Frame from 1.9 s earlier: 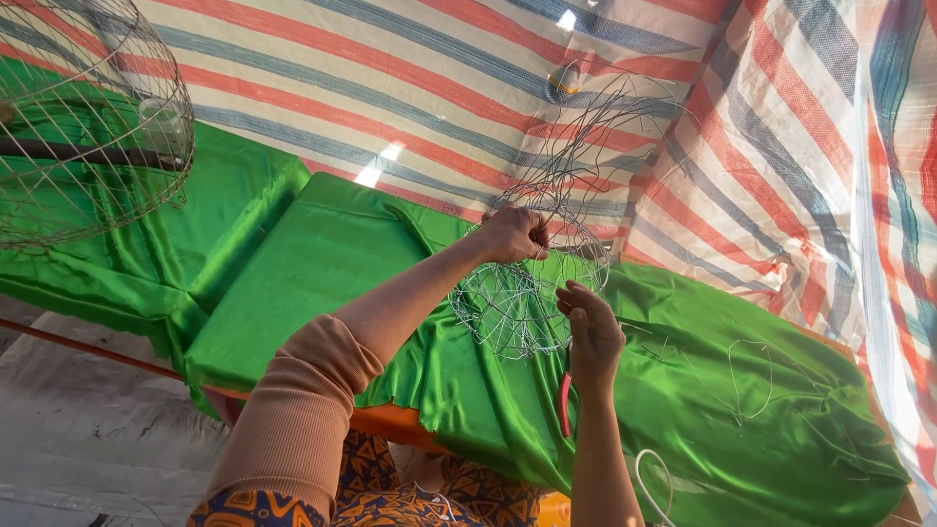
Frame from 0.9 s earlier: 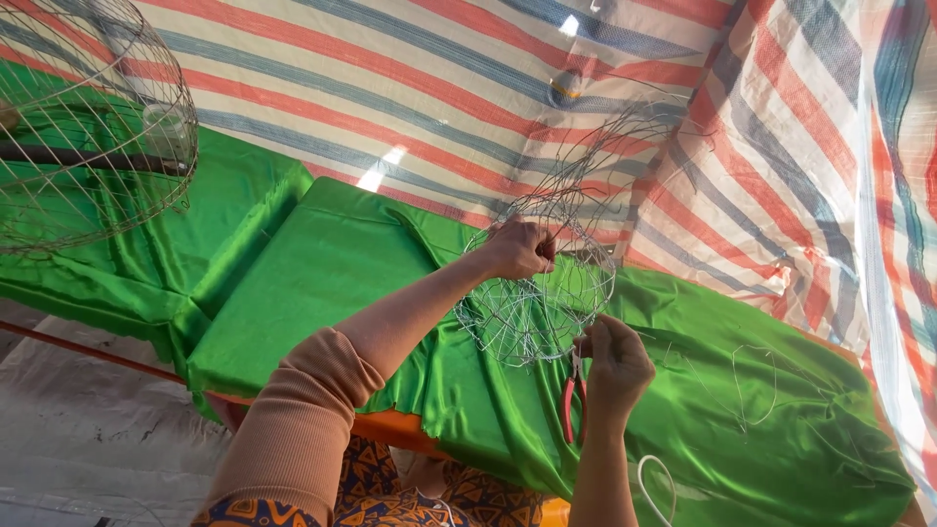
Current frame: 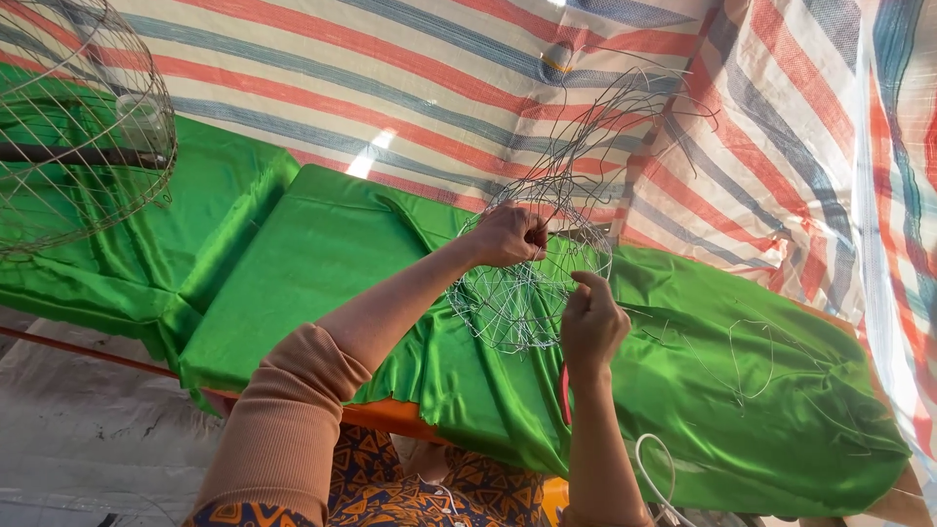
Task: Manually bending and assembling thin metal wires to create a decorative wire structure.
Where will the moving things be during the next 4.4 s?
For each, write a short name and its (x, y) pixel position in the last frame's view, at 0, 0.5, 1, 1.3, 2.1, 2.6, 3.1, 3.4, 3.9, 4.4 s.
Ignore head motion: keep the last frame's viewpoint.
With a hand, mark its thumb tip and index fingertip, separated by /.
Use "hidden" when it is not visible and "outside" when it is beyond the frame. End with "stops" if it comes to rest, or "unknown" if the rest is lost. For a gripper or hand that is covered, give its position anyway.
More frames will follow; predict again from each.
left hand: (547, 254)/(540, 252) (547, 266)/(540, 266) (547, 266)/(538, 264) (546, 271)/(538, 267) (539, 280)/(531, 279) (535, 284)/(529, 285) (538, 288)/(533, 289) (535, 285)/(530, 287) stops
right hand: (587, 288)/(575, 275) (576, 315)/(562, 335) (564, 315)/(574, 299) (552, 292)/(564, 287) (623, 231)/(606, 222) (583, 216)/(569, 217) (557, 233)/(559, 241) (564, 239)/(556, 230) (553, 252)/(556, 223) (554, 235)/(556, 222)

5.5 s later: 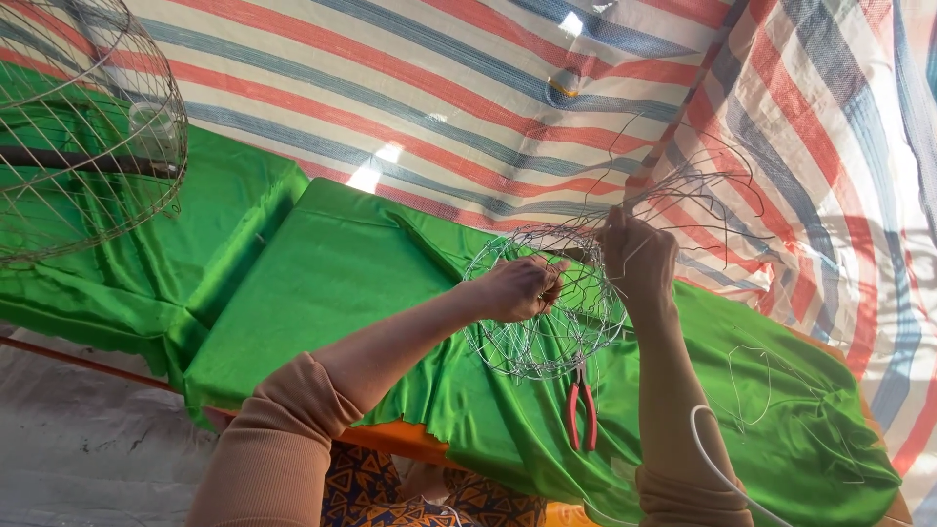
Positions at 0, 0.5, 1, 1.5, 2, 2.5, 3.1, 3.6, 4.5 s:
left hand: (550, 306)/(544, 305) (547, 304)/(543, 301) (546, 300)/(542, 299) (549, 310)/(544, 306) (552, 299)/(550, 300) (545, 310)/(540, 310) (566, 319)/(542, 306) (556, 332)/(537, 310) (556, 314)/(542, 303)
right hand: (620, 208)/(605, 247) (656, 208)/(630, 233) (621, 263)/(641, 272) (574, 270)/(567, 271) (590, 268)/(584, 251) (606, 233)/(602, 234) (613, 225)/(604, 231) (617, 223)/(612, 227) (683, 246)/(686, 252)

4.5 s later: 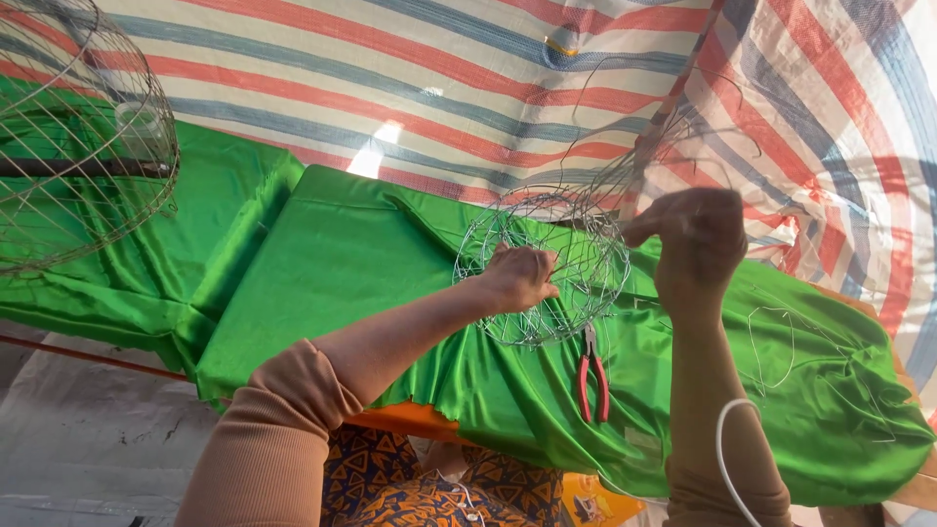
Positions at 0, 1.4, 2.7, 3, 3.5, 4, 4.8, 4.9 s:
left hand: (557, 292)/(543, 281) (576, 255)/(560, 271) (572, 256)/(575, 257) (577, 270)/(582, 266) (576, 273)/(595, 237) (560, 262)/(589, 252) (549, 275)/(541, 250) (543, 268)/(537, 249)
right hand: (674, 211)/(679, 217) (595, 252)/(593, 255) (603, 237)/(606, 259) (594, 246)/(589, 259) (607, 250)/(614, 252) (620, 253)/(641, 244) (590, 277)/(603, 254) (584, 280)/(593, 258)

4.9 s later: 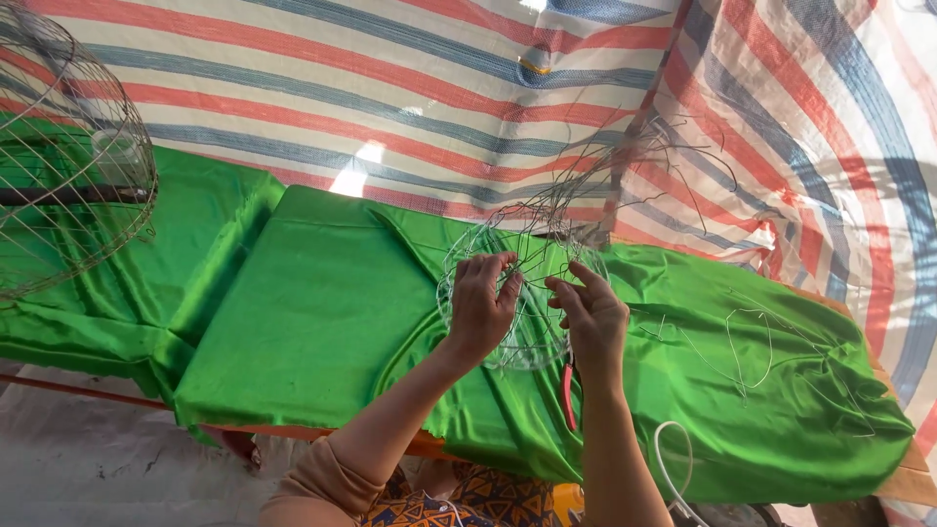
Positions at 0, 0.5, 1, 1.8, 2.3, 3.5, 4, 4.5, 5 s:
small unfinished wire basket with long loose ends: (523, 285) (510, 296) (511, 302) (508, 310) (501, 316) (500, 315) (510, 319) stops
left hand: (521, 275)/(515, 256) (525, 297)/(532, 285) (530, 290)/(525, 287) (503, 295)/(509, 289) (514, 292)/(511, 295) (516, 282)/(513, 284) (478, 288)/(480, 280) (502, 311)/(504, 288) (497, 311)/(510, 286)
right hand: (562, 285)/(571, 264) (566, 285)/(564, 269) (540, 298)/(547, 271) (556, 302)/(549, 285) (520, 247)/(531, 243) (574, 258)/(581, 254) (587, 260)/(592, 257) (570, 274)/(565, 262) (563, 292)/(580, 267)

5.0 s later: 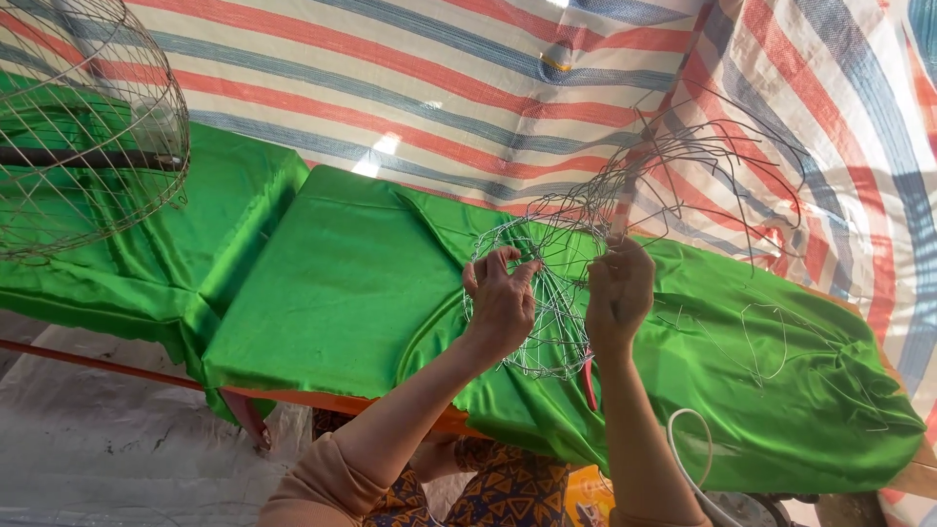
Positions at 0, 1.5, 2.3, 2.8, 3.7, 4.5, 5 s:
small unfinished wire basket with long loose ends: (542, 291) (550, 279) (552, 280) (555, 282) (559, 276) (549, 282) (557, 293)
left hand: (526, 288)/(539, 264) (557, 254)/(581, 238) (573, 244)/(594, 231) (582, 235)/(576, 245) (598, 239)/(577, 251) (576, 215)/(575, 216) (619, 203)/(622, 188)
right hand: (598, 264)/(616, 241) (633, 231)/(635, 210) (640, 229)/(629, 228) (629, 230)/(629, 224) (653, 218)/(623, 231) (595, 224)/(623, 208) (564, 262)/(571, 257)

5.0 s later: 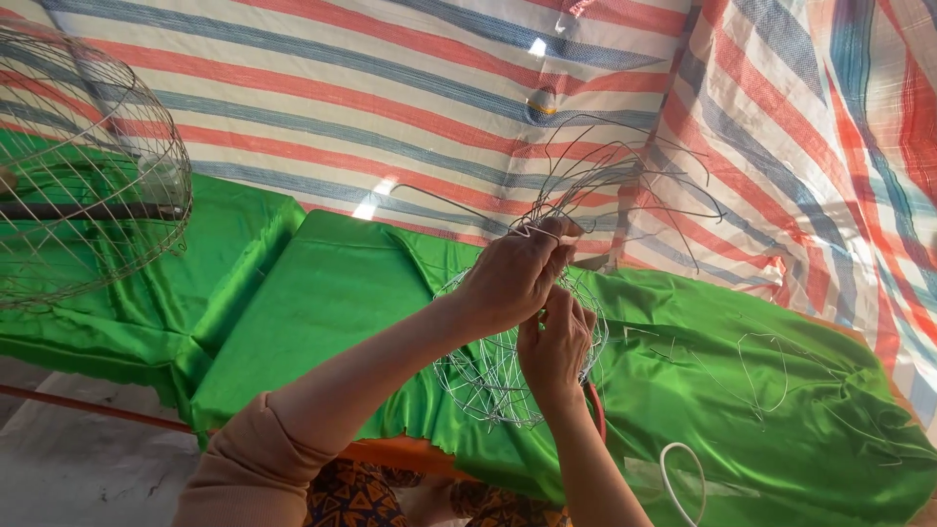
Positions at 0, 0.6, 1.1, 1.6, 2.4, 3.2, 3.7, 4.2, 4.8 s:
small unfinished wire basket with long loose ends: (521, 334) (526, 332) (526, 332) (524, 332) (530, 335) (545, 338) (531, 339) (515, 327) (505, 330)
left hand: (571, 246)/(576, 230) (568, 223)/(563, 235) (577, 195)/(576, 206) (573, 188)/(571, 215) (607, 203)/(586, 205) (602, 160)/(591, 196) (574, 166)/(553, 164) (558, 171)/(562, 147) (529, 179)/(547, 106)
right hand: (533, 301)/(539, 296) (523, 299)/(525, 288) (525, 297)/(533, 287) (523, 300)/(527, 293) (524, 300)/(525, 295) (523, 304)/(526, 298) (514, 317)/(520, 308) (513, 318)/(518, 311) (534, 334)/(544, 325)

